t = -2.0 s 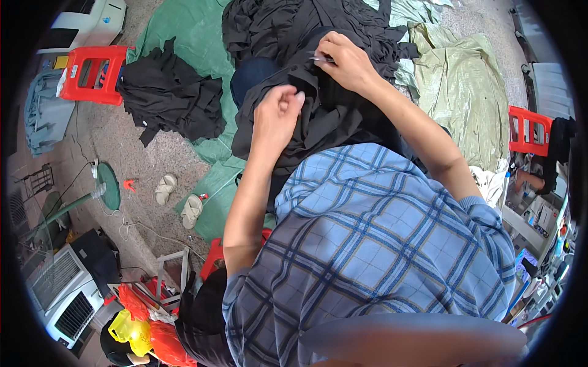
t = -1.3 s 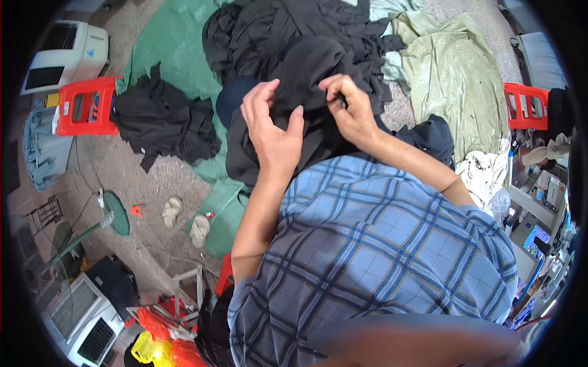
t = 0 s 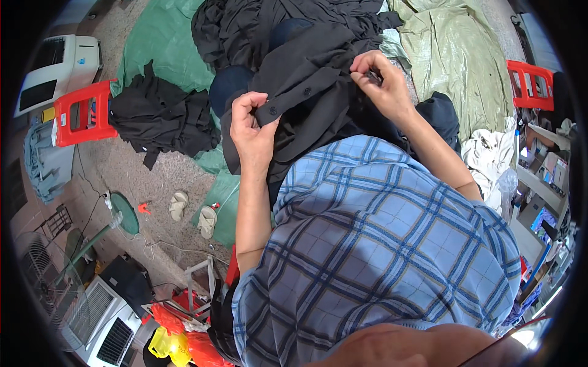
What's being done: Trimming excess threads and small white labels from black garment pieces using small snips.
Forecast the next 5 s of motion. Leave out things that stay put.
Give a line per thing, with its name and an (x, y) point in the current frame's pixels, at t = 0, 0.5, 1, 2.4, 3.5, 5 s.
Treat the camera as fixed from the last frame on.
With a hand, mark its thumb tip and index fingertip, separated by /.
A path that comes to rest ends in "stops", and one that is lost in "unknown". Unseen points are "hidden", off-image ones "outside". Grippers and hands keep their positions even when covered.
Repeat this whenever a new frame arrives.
small metal thread snips: (373, 77) (380, 120) (399, 57) (299, 99) (339, 78) (356, 61)
black buttoned garment: (301, 96) (311, 92) (314, 99) (297, 115) (315, 104) (330, 100)
left hand: (280, 111)/(263, 95) (256, 110)/(242, 102) (272, 113)/(275, 109) (280, 105)/(285, 97) (313, 82)/(315, 77) (335, 67)/(333, 60)
right hand: (351, 78)/(357, 71) (372, 102)/(373, 94) (385, 62)/(380, 65) (306, 104)/(308, 90) (341, 85)/(347, 72) (364, 65)/(356, 59)

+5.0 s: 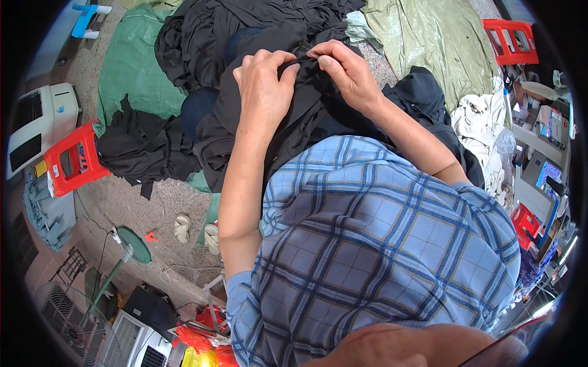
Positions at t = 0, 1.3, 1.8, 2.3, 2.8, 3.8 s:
small metal thread snips: (312, 57) (320, 58) (352, 51) (377, 48) (410, 43) (395, 160)
black buttoned garment: (294, 103) (294, 100) (272, 109) (255, 130) (256, 140) (287, 133)
left hand: (292, 68)/(290, 61) (290, 68)/(293, 64) (242, 148)/(223, 123) (230, 196)/(223, 193) (241, 209)/(236, 202) (258, 139)/(263, 122)
right hand: (320, 59)/(313, 54) (325, 63)/(327, 55) (338, 64)/(339, 59) (369, 69)/(348, 55) (403, 62)/(403, 69) (391, 169)/(389, 172)

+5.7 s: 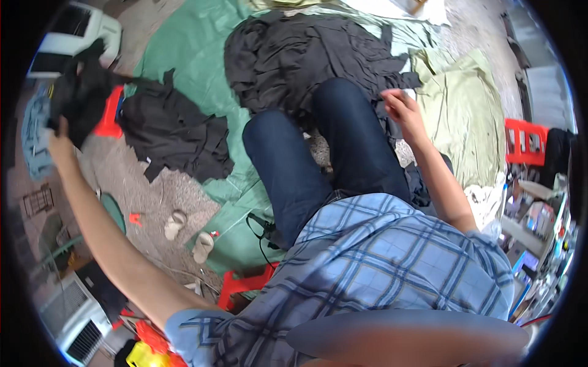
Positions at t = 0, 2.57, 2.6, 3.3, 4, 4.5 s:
small metal thread snips: hidden (386, 121) (379, 118) (425, 203) (383, 106) (409, 127)
black buttoned garment: hidden (311, 130) (308, 128) (354, 165) (352, 163) (358, 160)
left hand: (62, 117)/(55, 117) (303, 204)/(299, 179) (329, 204)/(324, 175) (323, 149)/(328, 136) (348, 147)/(340, 145) (331, 169)/(330, 162)
right hand: (389, 96)/(383, 95) (382, 133)/(378, 119) (377, 128)/(373, 112) (429, 207)/(428, 202) (379, 109)/(375, 87) (399, 119)/(400, 112)

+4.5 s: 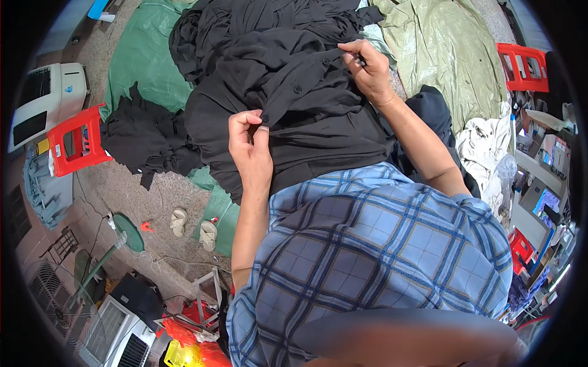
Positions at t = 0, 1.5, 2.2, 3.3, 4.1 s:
small metal thread snips: (359, 61) (372, 53) (320, 90) (305, 107) (344, 79)
black buttoned garment: (294, 110) (294, 117) (293, 121) (293, 123) (308, 113)
left hand: (264, 126)/(258, 121) (286, 118)/(277, 106) (280, 110)/(286, 105) (285, 109)/(293, 106) (316, 85)/(318, 83)
right hand: (344, 54)/(342, 46) (360, 58)/(360, 55) (323, 98)/(320, 79) (311, 112)/(313, 96) (346, 83)/(338, 72)

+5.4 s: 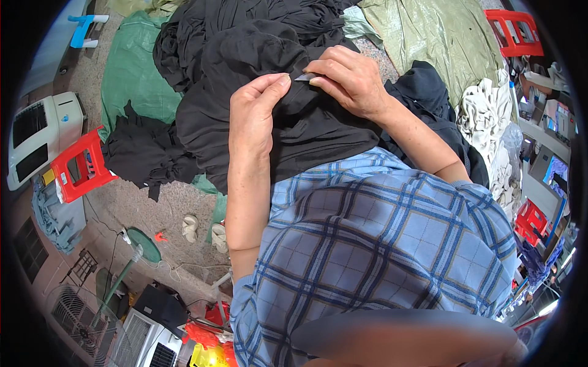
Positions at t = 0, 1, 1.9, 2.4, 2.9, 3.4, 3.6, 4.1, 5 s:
small metal thread snips: (308, 77) (305, 71) (294, 69) (324, 47) (373, 64) (408, 104) (435, 62) (363, 13) (254, 7)
black buttoned garment: (287, 110) (282, 111) (283, 109) (283, 112) (280, 114) (244, 140) (198, 151) (157, 150) (133, 150)
left hand: (287, 77)/(289, 74) (274, 81)/(270, 73) (272, 77)/(277, 70) (279, 83)/(282, 77) (316, 108)/(317, 105) (373, 141)/(351, 90) (297, 111)/(287, 96) unknown
right hand: (313, 82)/(312, 67) (309, 76)/(299, 65) (301, 75)/(297, 59) (315, 55)/(309, 41) (366, 81)/(361, 73) (393, 121)/(392, 113) (405, 63)/(395, 54) (348, 22)/(340, 18) (242, 15)/(249, 17)

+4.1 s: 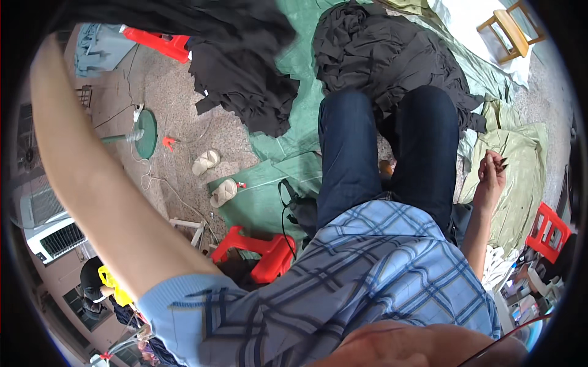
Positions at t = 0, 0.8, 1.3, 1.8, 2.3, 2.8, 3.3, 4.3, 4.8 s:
small metal thread snips: (501, 165) (431, 71) (448, 62) (475, 138) (482, 202) hidden hidden (491, 178) (492, 188)
black buttoned garment: (344, 94) (271, 55) (271, 55) hidden hidden hidden hidden hidden hidden
black buttoned garment: hidden (413, 70) (425, 69) (444, 204) (432, 202) (438, 207) (441, 212) (428, 200) (427, 199)
right hand: (491, 161)/(489, 154) (420, 67)/(423, 73) (436, 76)/(437, 71) (513, 242)/(514, 231) (474, 193)/(474, 187) (462, 194)/(465, 193) (462, 186)/(455, 189) (481, 190)/(479, 180) (481, 189)/(483, 183)

